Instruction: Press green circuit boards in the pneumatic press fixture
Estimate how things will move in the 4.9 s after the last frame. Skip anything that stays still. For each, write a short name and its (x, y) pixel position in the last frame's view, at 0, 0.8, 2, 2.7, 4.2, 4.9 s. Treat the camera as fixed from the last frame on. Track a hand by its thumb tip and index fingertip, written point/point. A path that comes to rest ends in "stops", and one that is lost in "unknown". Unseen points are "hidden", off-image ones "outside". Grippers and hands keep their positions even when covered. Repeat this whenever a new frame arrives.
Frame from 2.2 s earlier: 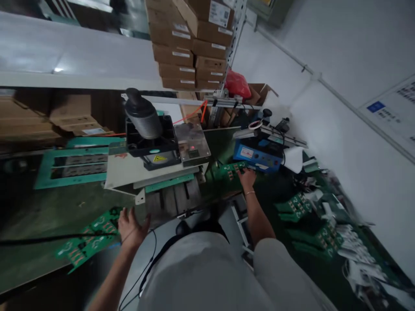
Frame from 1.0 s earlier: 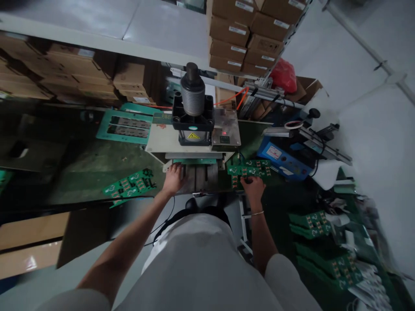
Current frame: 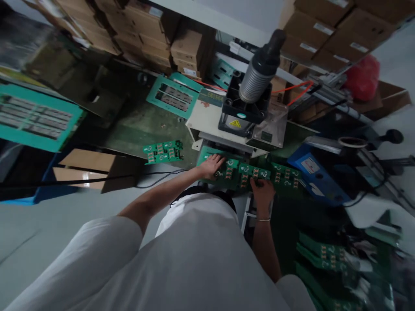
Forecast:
green circuit board: (219, 168) (160, 151) stops
green circuit board: (253, 175) (212, 164) (232, 158) (232, 158) hidden (221, 167)
green circuit board: (287, 177) (287, 177) (287, 177) (285, 172) (260, 174) (256, 177)
left hand: (214, 178)/(224, 158) (172, 155)/(169, 142) (202, 172)/(203, 155) (205, 164)/(198, 149) (208, 160)/(207, 146) (213, 176)/(224, 161)
right hand: (252, 179)/(255, 182) (217, 168)/(222, 171) (250, 153)/(250, 154) (285, 174)/(289, 175) (257, 177)/(259, 180) (252, 179)/(255, 183)

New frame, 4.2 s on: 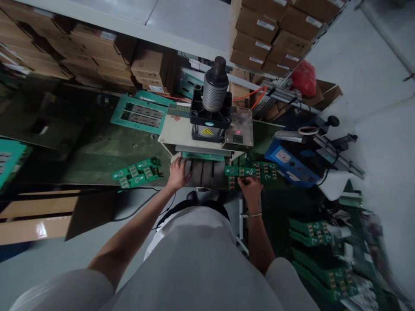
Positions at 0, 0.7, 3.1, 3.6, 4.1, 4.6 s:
green circuit board: hidden (204, 176) (139, 170) (134, 173) (136, 174) hidden
green circuit board: (241, 175) (238, 178) (201, 168) (201, 168) hidden hidden
left hand: (191, 172)/(187, 159) (199, 187)/(207, 170) (188, 182)/(177, 163) (125, 176)/(113, 181) (134, 175)/(115, 178) unknown
right hand: (240, 178)/(243, 180) (237, 181)/(240, 184) (231, 154)/(233, 156) (232, 173)/(237, 171) (232, 177)/(238, 173) (266, 169)/(268, 171)

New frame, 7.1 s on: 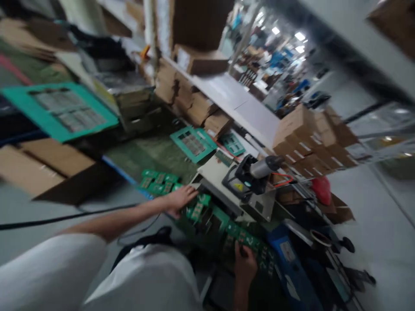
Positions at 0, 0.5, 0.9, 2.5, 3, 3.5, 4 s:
green circuit board: (193, 206) (161, 183) stops
green circuit board: (265, 257) (265, 257) (265, 257) (265, 257) (264, 246) (263, 247) (261, 250)
left hand: (177, 219)/(197, 196) (164, 191)/(167, 177) (191, 220)/(201, 203) (189, 224)/(191, 201) (188, 211)/(187, 196) (190, 212)/(190, 197) (199, 207)/(199, 196)

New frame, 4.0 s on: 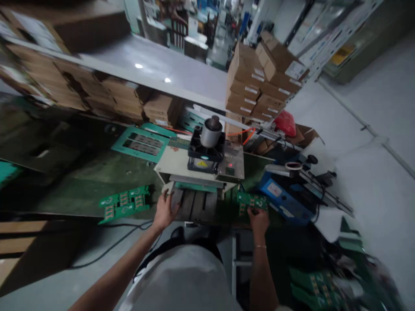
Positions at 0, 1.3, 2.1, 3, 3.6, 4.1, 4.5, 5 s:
green circuit board: hidden (194, 209) (132, 200) (124, 201) stops
green circuit board: (251, 202) (234, 207) (205, 208) (185, 205) (196, 201) (216, 188) (216, 188) hidden
left hand: (177, 201)/(174, 191) (190, 223)/(200, 202) (133, 217)/(139, 192) (178, 221)/(184, 199) (177, 220)/(179, 197) (177, 218)/(170, 195) (173, 209)/(163, 193) (169, 208)/(164, 193)
right hand: (250, 207)/(252, 210) (234, 212)/(236, 213) (217, 211)/(220, 214) (202, 221)/(210, 202) (217, 200)/(224, 194) unknown

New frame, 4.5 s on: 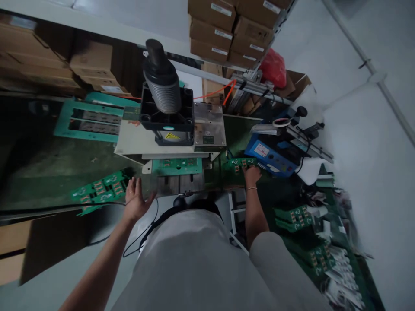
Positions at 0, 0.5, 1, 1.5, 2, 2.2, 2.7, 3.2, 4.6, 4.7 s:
green circuit board: (177, 164) hidden hidden hidden (172, 188) (175, 186) (107, 194) (91, 194) (98, 192) (98, 192)
green circuit board: (240, 163) (240, 165) (235, 168) (227, 170) (224, 172) (223, 174) (210, 181) (179, 184) stops
left hand: (155, 190)/(138, 177) (150, 191)/(138, 177) (154, 183)/(148, 169) (155, 181)/(154, 169) (174, 188)/(175, 173) (177, 197)/(183, 177) (132, 202)/(127, 174) (118, 198)/(107, 177) (162, 196)/(146, 179) (162, 194)/(146, 178)
right hand: (244, 168)/(249, 168) (242, 168)/(244, 172) (235, 172)/(237, 173) (228, 176)/(230, 177) (225, 177)/(228, 178) (224, 177)/(227, 179) (209, 184)/(214, 185) (177, 188)/(185, 186) unknown

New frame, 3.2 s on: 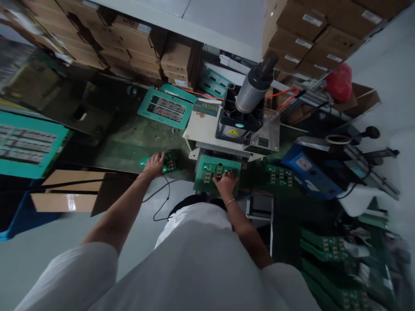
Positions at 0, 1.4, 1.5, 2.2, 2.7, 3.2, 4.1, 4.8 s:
green circuit board: (219, 174) (217, 173) (217, 173) hidden hidden hidden (220, 173) (156, 164)
green circuit board: (280, 176) (280, 176) (280, 176) (277, 171) (276, 174) (264, 177) (259, 181) (221, 174)
left hand: (169, 171)/(165, 152) (203, 180)/(192, 162) (203, 178)/(192, 161) (205, 170)/(196, 156) (205, 168)/(200, 157) (210, 166)/(209, 156) (215, 184)/(225, 168) (165, 170)/(161, 155)

